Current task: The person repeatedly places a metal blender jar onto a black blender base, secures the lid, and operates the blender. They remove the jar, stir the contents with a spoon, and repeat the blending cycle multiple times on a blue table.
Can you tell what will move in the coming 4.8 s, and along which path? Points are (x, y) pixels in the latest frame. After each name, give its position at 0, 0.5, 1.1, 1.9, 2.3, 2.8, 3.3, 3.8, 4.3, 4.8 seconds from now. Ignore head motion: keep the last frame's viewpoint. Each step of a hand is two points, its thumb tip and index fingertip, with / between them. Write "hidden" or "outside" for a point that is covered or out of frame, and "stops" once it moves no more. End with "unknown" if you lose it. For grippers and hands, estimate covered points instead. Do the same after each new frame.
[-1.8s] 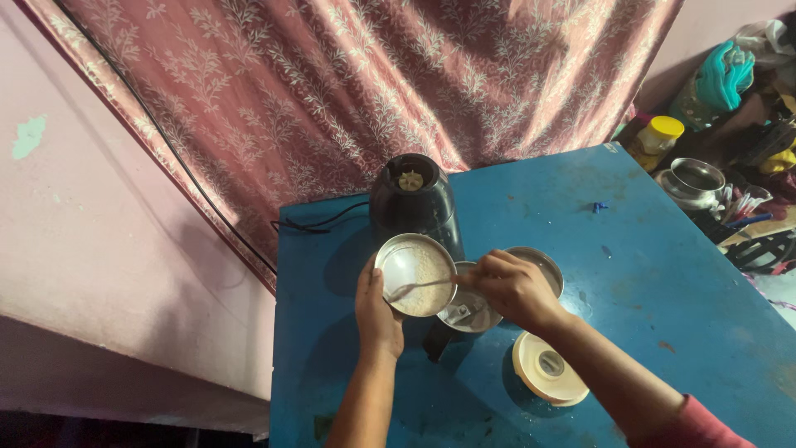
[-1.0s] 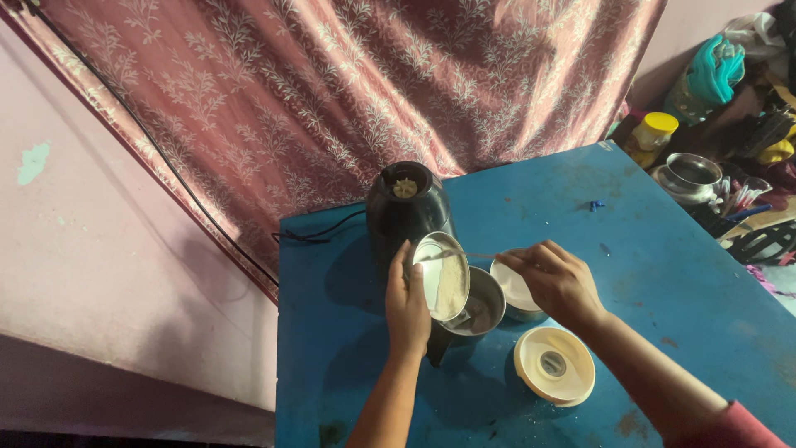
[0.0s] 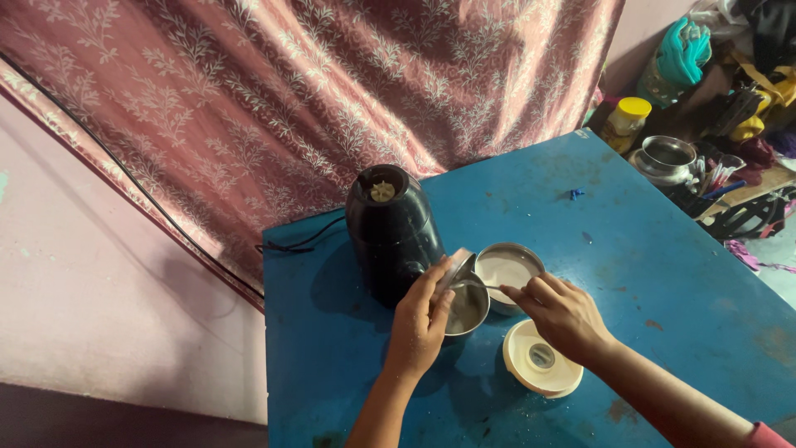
small shallow steel plate: (453, 274) (453, 279) (469, 305) (469, 291) (430, 274) (492, 289) (618, 312) (604, 289) stops
steel spoon: (485, 286) (485, 289) (521, 304) (519, 304) (476, 281) (508, 271) (617, 311) (608, 289) stops
cream plastic jar lid: (542, 357) (542, 357) (542, 357) (542, 357) (542, 357) (542, 357) (542, 357) (542, 357) (538, 359) (526, 297)
left hand: (452, 289)/(449, 257) (445, 290)/(447, 262) (478, 353)/(486, 313) (463, 316)/(450, 282) (399, 274)/(397, 267) (451, 288)/(445, 274) (596, 316)/(569, 288) (607, 295)/(573, 286) (512, 356)/(491, 327) (484, 333)/(472, 294)
right hand: (525, 305)/(502, 283) (529, 301)/(513, 295) (552, 325)/(539, 305) (551, 324)/(538, 307) (518, 301)/(504, 288) (551, 286)/(546, 268) (660, 303)/(665, 294) (648, 281)/(657, 278) (593, 357)/(587, 343) (577, 304)/(568, 284)

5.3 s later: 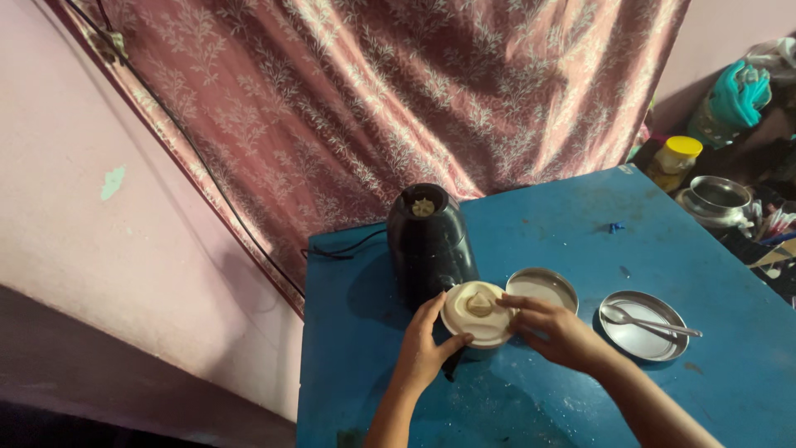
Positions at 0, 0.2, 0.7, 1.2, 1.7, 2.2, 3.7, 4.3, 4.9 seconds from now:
steel blender jar with black handle: (474, 336) (474, 336) (474, 336) (474, 336) (476, 361) (474, 319) (417, 176) (415, 186) (415, 186)
cream plastic jar lid: (480, 312) (483, 311) (475, 312) (471, 316) (472, 331) (474, 285) (413, 141) (411, 146) (409, 152)
left hand: (475, 338)/(443, 289) (477, 342)/(449, 285) (466, 346)/(459, 304) (469, 351)/(453, 298) (480, 379)/(448, 352) (484, 354)/(442, 280) (430, 205)/(393, 171) (460, 286)/(432, 305) (457, 288)/(437, 307)
right hand: (512, 343)/(511, 332) (509, 338)/(486, 293) (506, 340)/(456, 278) (506, 342)/(458, 278) (497, 379)/(535, 324) (506, 331)/(500, 286) (451, 191)/(420, 121) (433, 166)/(380, 149) (434, 169)/(380, 151)

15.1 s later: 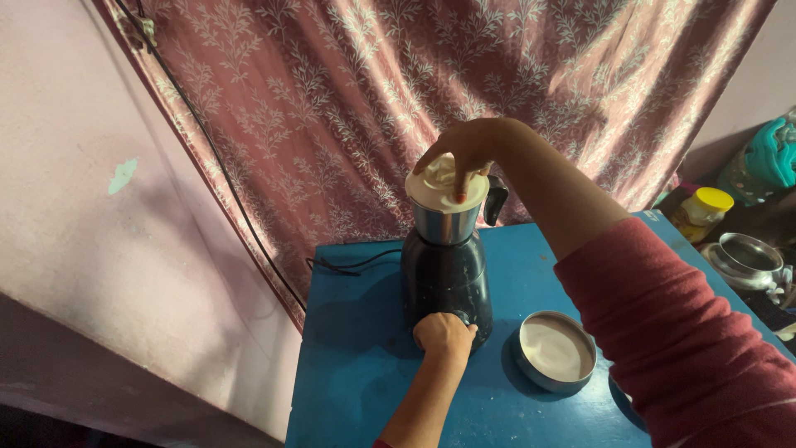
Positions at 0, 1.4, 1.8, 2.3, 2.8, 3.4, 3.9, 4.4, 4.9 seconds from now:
left hand: (474, 323)/(443, 342) (474, 320)/(451, 356) (474, 320)/(449, 356) (474, 320)/(450, 357) (474, 320)/(450, 357) (460, 277)/(409, 261) (475, 253)/(412, 221) (476, 260)/(416, 223) (461, 262)/(409, 212)
right hand: (467, 202)/(413, 174) (468, 203)/(414, 175) (467, 203)/(415, 174) (467, 204)/(415, 175) (467, 204)/(415, 175) (450, 197)/(441, 158) (486, 154)/(480, 187) (475, 148)/(475, 179) (483, 141)/(475, 167)

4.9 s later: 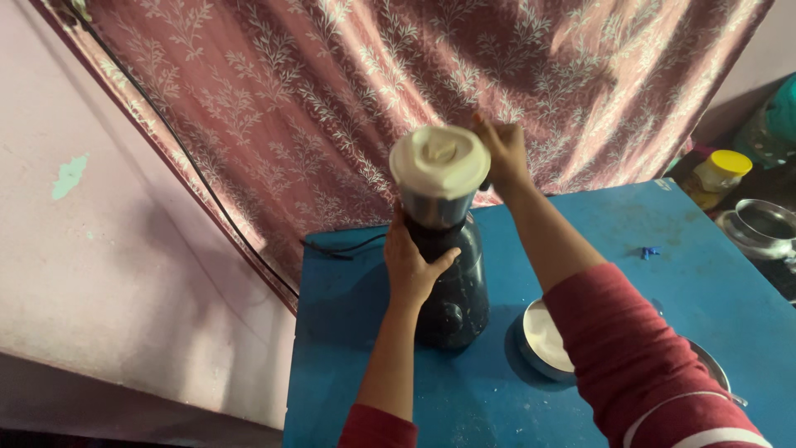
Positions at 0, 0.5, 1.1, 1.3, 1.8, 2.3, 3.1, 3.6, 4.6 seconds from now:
steel blender jar with black handle: (438, 202) (484, 368) (488, 412) (478, 400) (475, 388) (477, 389) (482, 396) (479, 394) (480, 401)
cream plastic jar lid: (439, 161) (489, 340) (492, 389) (480, 378) (476, 373) (478, 372) (485, 383) stops
left hand: (458, 251)/(399, 201) (505, 420)/(447, 318) outside/(468, 367) (500, 439)/(461, 355) (484, 428)/(468, 366) (486, 429)/(464, 361) (484, 432)/(471, 377) (479, 433)/(473, 387) (487, 437)/(473, 365)
right hand: (477, 117)/(469, 146) (545, 296)/(535, 327) (523, 371)/(520, 351) (451, 425)/(456, 330) (451, 407)/(443, 344) (455, 404)/(445, 346) (437, 347)/(446, 346) (424, 343)/(445, 337) (519, 441)/(445, 353)

